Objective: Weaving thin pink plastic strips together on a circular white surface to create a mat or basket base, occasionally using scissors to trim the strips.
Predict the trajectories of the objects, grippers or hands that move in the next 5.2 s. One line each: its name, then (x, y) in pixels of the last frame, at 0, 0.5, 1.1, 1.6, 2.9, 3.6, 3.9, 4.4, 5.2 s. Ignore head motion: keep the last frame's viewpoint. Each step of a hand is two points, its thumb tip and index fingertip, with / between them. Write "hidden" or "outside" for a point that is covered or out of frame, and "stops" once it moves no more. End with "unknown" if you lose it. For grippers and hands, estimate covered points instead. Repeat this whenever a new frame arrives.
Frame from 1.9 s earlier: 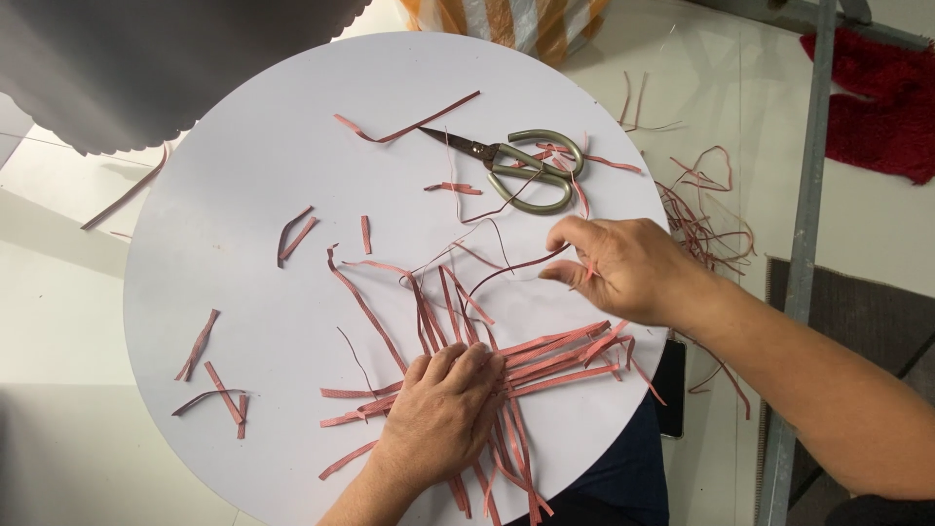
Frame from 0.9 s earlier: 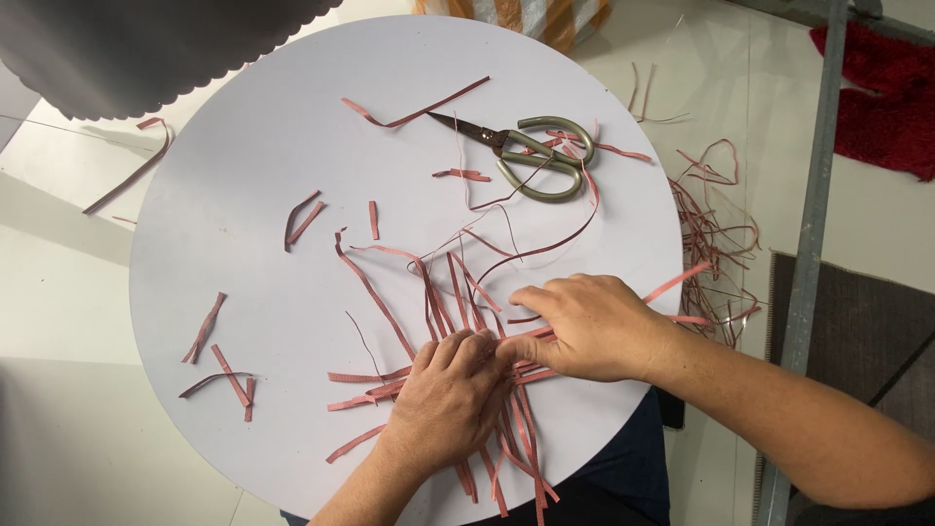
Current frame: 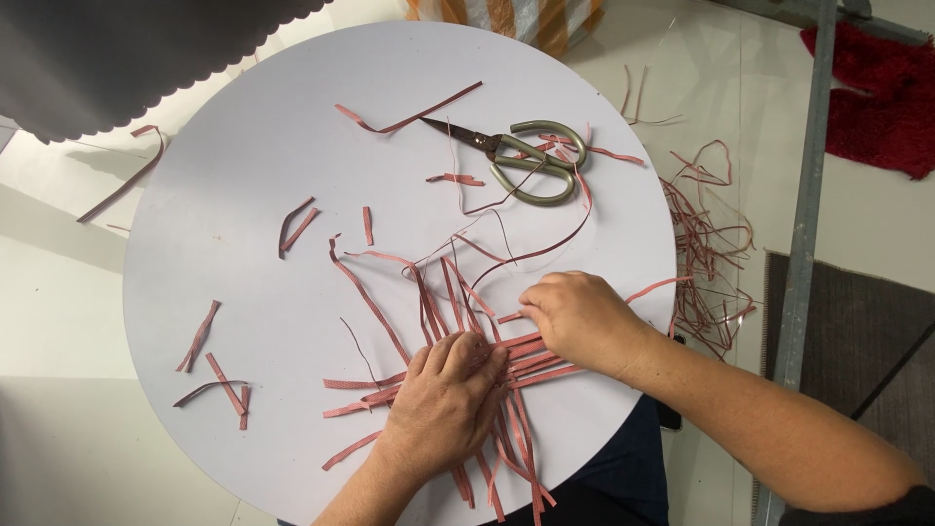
long pink plastic strip: (599, 304) (597, 304) (598, 317) (605, 329) (600, 335) (597, 329) (597, 336) (595, 327) (606, 318)
right hand: (522, 311)/(535, 319) (523, 300)/(532, 308) (510, 315)/(515, 325) (501, 322)/(508, 333) (500, 340)/(490, 347) (474, 344)/(485, 349) (481, 341)/(470, 341) (508, 324)/(502, 320) (488, 327)/(495, 345)

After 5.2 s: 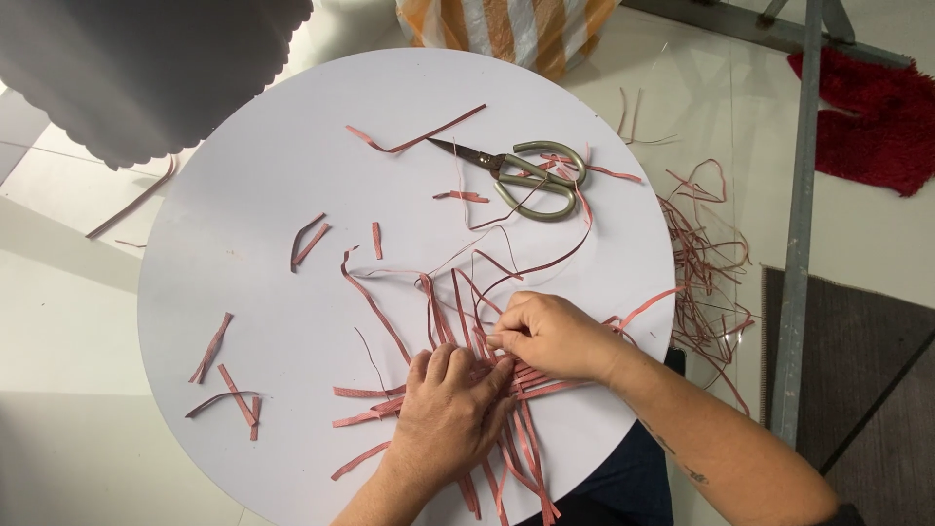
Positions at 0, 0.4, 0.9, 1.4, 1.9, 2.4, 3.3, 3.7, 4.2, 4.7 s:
left hand: (514, 395)/(508, 357) (512, 394)/(504, 361) (513, 400)/(505, 363) (515, 398)/(506, 363) (515, 398)/(514, 353) (516, 400)/(507, 358) (513, 400)/(508, 361) (516, 399)/(510, 361) (519, 398)/(504, 360) (446, 365)/(462, 337)
right hand: (491, 338)/(498, 356) (495, 340)/(506, 351) (499, 337)/(500, 346) (483, 335)/(484, 343) (479, 337)/(486, 348) (535, 337)/(531, 324) (523, 330)/(518, 332) (478, 342)/(473, 354) (473, 340)/(474, 346) (472, 342)/(469, 347)

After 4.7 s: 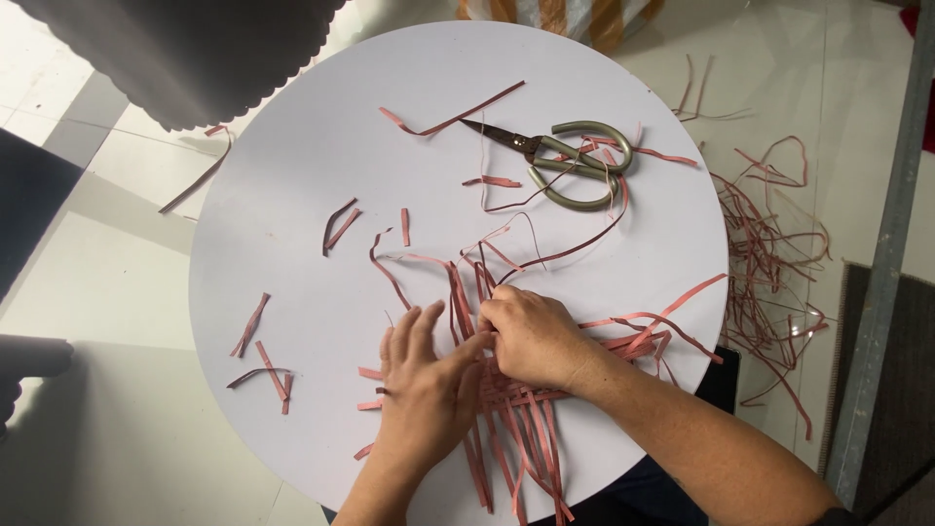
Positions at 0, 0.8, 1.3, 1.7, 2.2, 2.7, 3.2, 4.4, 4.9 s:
long pink plastic strip: (625, 336) (606, 351) (607, 351) (600, 349) (601, 349) (603, 337) (591, 328) (597, 346) (596, 349)
left hand: (464, 357)/(481, 330) (468, 361)/(457, 331) (462, 365)/(453, 333) (447, 362)/(463, 343) (466, 365)/(462, 348) (467, 367)/(458, 347) (474, 364)/(462, 337) (458, 368)/(452, 354) (547, 454)/(512, 395)
right hand: (495, 333)/(492, 338) (484, 345)/(493, 344) (482, 348)/(491, 347) (480, 344)/(478, 348) (489, 353)/(487, 342) (551, 336)/(557, 320) (558, 323)/(556, 334) (482, 344)/(480, 353) (472, 346)/(470, 352)

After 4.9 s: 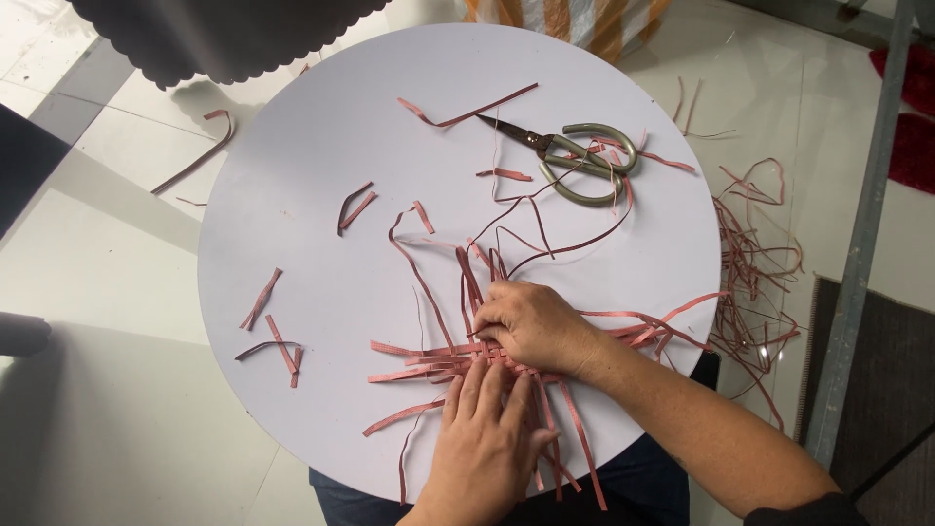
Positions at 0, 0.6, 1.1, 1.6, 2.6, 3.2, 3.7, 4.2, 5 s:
long pink plastic strip: (603, 335) (597, 337) (601, 340) (598, 342) (610, 345) (612, 346) (607, 350) (605, 349) (582, 345)
left hand: (556, 431)/(525, 375) (550, 433)/(551, 375) (551, 436)/(549, 382) (551, 435)/(547, 384) (478, 294)/(473, 284) (472, 316)/(476, 311) (471, 321)/(470, 315) (467, 339)/(468, 330) (440, 331)/(441, 324)
right hand: (484, 329)/(482, 335) (486, 320)/(492, 335) (482, 340)/(466, 356) (475, 339)/(468, 337) (482, 325)/(489, 336) (487, 312)/(492, 328) (482, 314)/(478, 323) (484, 320)/(473, 328) (476, 330)/(468, 326)

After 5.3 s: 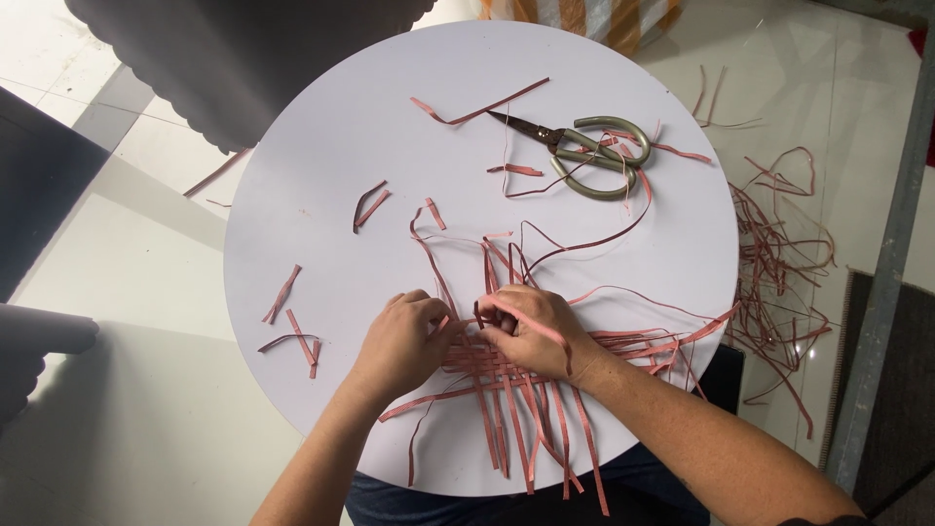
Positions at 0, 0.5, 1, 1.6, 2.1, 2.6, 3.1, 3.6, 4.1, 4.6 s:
long pink plastic strip: (592, 340) (591, 336) (558, 322) (523, 308) (505, 308) stops
left hand: (456, 326)/(449, 327) (448, 330)/(438, 338) (416, 341)/(411, 350) (375, 353)/(368, 361) (352, 328)/(355, 292) (488, 375)/(459, 361) (499, 378)/(463, 356) (505, 381)/(493, 360) (530, 405)/(519, 390) (547, 436)/(508, 406)
right hand: (480, 327)/(475, 314) (480, 335)/(479, 308) (480, 341)/(481, 309) (482, 342)/(482, 300) (481, 341)/(486, 306) (482, 340)/(475, 297) (489, 341)/(480, 304) (490, 339)/(480, 300) (517, 364)/(496, 330) (500, 349)/(467, 336)

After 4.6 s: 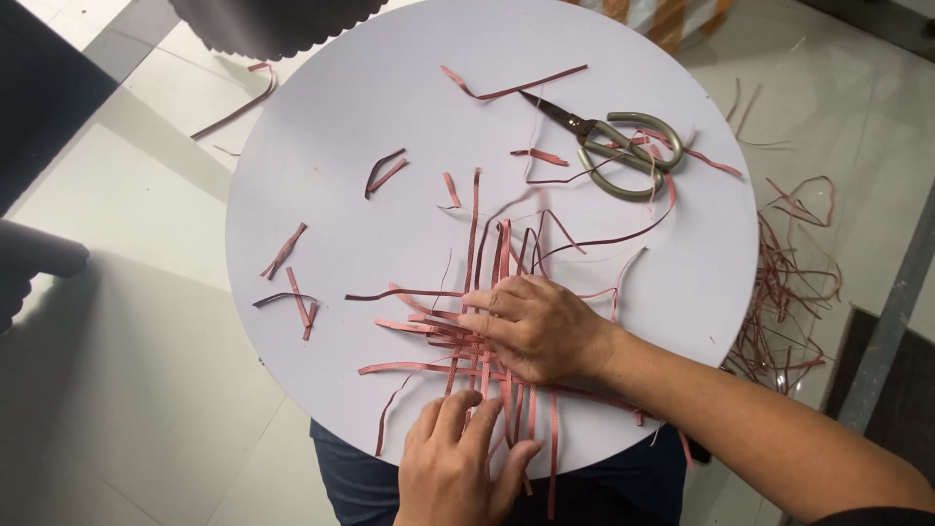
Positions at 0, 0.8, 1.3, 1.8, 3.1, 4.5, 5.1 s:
left hand: (531, 433)/(495, 397) (508, 412)/(468, 376) (508, 411)/(469, 379) (484, 395)/(458, 362) (488, 359)/(458, 366) (478, 345)/(470, 294) (473, 345)/(476, 304)
right hand: (494, 338)/(462, 320) (476, 338)/(452, 323) (478, 332)/(460, 323) (478, 329)/(462, 323) (478, 327)/(461, 319) (505, 318)/(487, 308) unknown

